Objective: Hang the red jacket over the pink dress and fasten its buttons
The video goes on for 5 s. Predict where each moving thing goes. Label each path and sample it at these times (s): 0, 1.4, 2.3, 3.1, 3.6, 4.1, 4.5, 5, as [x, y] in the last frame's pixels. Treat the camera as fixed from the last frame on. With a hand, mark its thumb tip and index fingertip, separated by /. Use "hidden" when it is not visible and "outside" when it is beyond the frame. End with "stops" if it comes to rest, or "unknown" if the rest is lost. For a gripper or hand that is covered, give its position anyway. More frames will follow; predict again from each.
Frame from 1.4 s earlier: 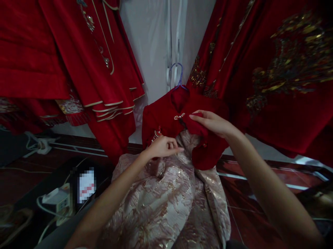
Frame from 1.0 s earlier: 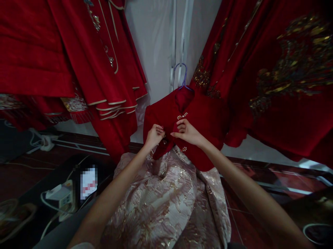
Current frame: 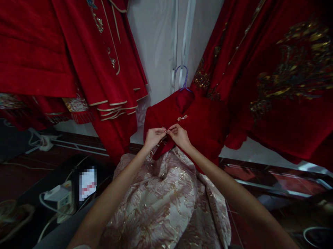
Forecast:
left hand: [167, 133]/[166, 131] [167, 147]/[167, 144] [167, 146]/[167, 144] [168, 146]/[167, 143] [171, 145]/[169, 145] [165, 130]/[168, 130] [167, 130]/[168, 132] [179, 122]/[180, 117]
right hand: [169, 131]/[170, 130] [170, 145]/[172, 142] [171, 143]/[171, 141] [175, 147]/[174, 143] [173, 149]/[173, 143] [178, 154]/[179, 147] [178, 155]/[178, 148] [181, 157]/[185, 153]

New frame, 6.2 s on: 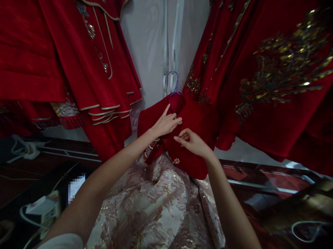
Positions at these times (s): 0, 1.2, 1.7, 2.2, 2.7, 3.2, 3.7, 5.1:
red short jacket with jeweled buttons: [182, 131] [179, 109] [175, 121] [138, 141] stops
pink brocade dress: [162, 202] [165, 186] [164, 186] [165, 186] [164, 188] [165, 188] [165, 189] [165, 186]
right hand: [176, 138]/[179, 136] [203, 107]/[208, 108] [205, 104]/[205, 110] [221, 113]/[221, 113] [205, 111]/[204, 112] [235, 114]/[234, 115] [237, 116]/[237, 116] [206, 104]/[207, 107]

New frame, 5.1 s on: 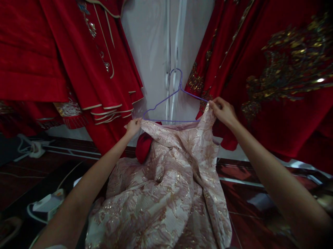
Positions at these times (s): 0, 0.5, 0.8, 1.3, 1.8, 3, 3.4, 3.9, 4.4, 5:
red short jacket with jeweled buttons: [144, 147] [144, 147] [144, 147] [143, 139] [149, 131] [148, 127] [149, 129] [147, 129] [144, 125] [144, 109]
purple wire hanger: [180, 92] [179, 92] [179, 92] [179, 92] [177, 89] [175, 91] [176, 92] [176, 90] [175, 90] [173, 87]
left hand: [141, 119]/[142, 122] [151, 107]/[153, 111] [146, 117]/[148, 115] [146, 118]/[146, 120] [162, 91]/[160, 94] [155, 97]/[156, 103] [157, 97]/[158, 104] [155, 98]/[158, 103] [162, 99]/[162, 101] [159, 96]/[158, 100]
right hand: [210, 102]/[211, 106] [209, 103]/[211, 107] [209, 104]/[210, 108] [209, 104]/[210, 108] [208, 105]/[210, 111] [174, 119]/[170, 123] [176, 118]/[174, 121] [175, 112]/[178, 118] [174, 114]/[173, 122] [176, 112]/[175, 111]

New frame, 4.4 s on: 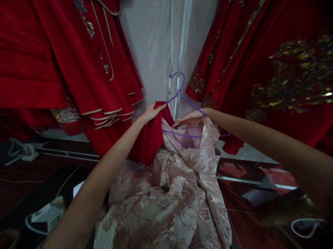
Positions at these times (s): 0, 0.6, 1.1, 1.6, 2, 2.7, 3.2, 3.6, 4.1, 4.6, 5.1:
red short jacket with jeweled buttons: [151, 134] [151, 121] [170, 115] [184, 113] [182, 113] [183, 124] stops
left hand: [166, 104]/[165, 106] [163, 101]/[161, 105] [160, 108]/[160, 107] [161, 108]/[161, 107] [167, 118]/[168, 117] [178, 127]/[177, 122] [175, 130]/[175, 128] [174, 133]/[177, 128] [178, 133]/[180, 131] [182, 132]/[184, 131] [181, 130]/[178, 127]
right hand: [178, 120]/[177, 127] [180, 118]/[179, 116] [219, 111]/[215, 107] [243, 115]/[240, 114] [225, 112]/[225, 116] [182, 128]/[187, 128] [183, 130]/[181, 124] [181, 129]/[179, 124] [182, 130]/[180, 124] [184, 127]/[181, 123] [184, 127]/[181, 123]

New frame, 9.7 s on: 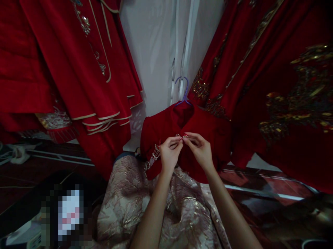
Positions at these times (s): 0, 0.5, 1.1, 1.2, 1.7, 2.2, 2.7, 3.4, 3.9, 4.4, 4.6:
left hand: [183, 141]/[181, 138] [184, 141]/[183, 138] [181, 142]/[181, 138] [178, 144]/[180, 141] [180, 147]/[183, 142] [158, 141]/[158, 141] [159, 143]/[161, 144] [161, 148]/[162, 146] [158, 162]/[164, 157] [160, 165]/[153, 144] [165, 170]/[156, 146]
right hand: [186, 140]/[186, 134] [186, 139]/[186, 133] [186, 140]/[188, 133] [185, 146]/[190, 137] [197, 157]/[201, 152] [187, 170]/[186, 161] [167, 148]/[165, 143] [165, 145]/[163, 143] [186, 159]/[183, 157] [184, 163]/[182, 157] [183, 164]/[183, 159]

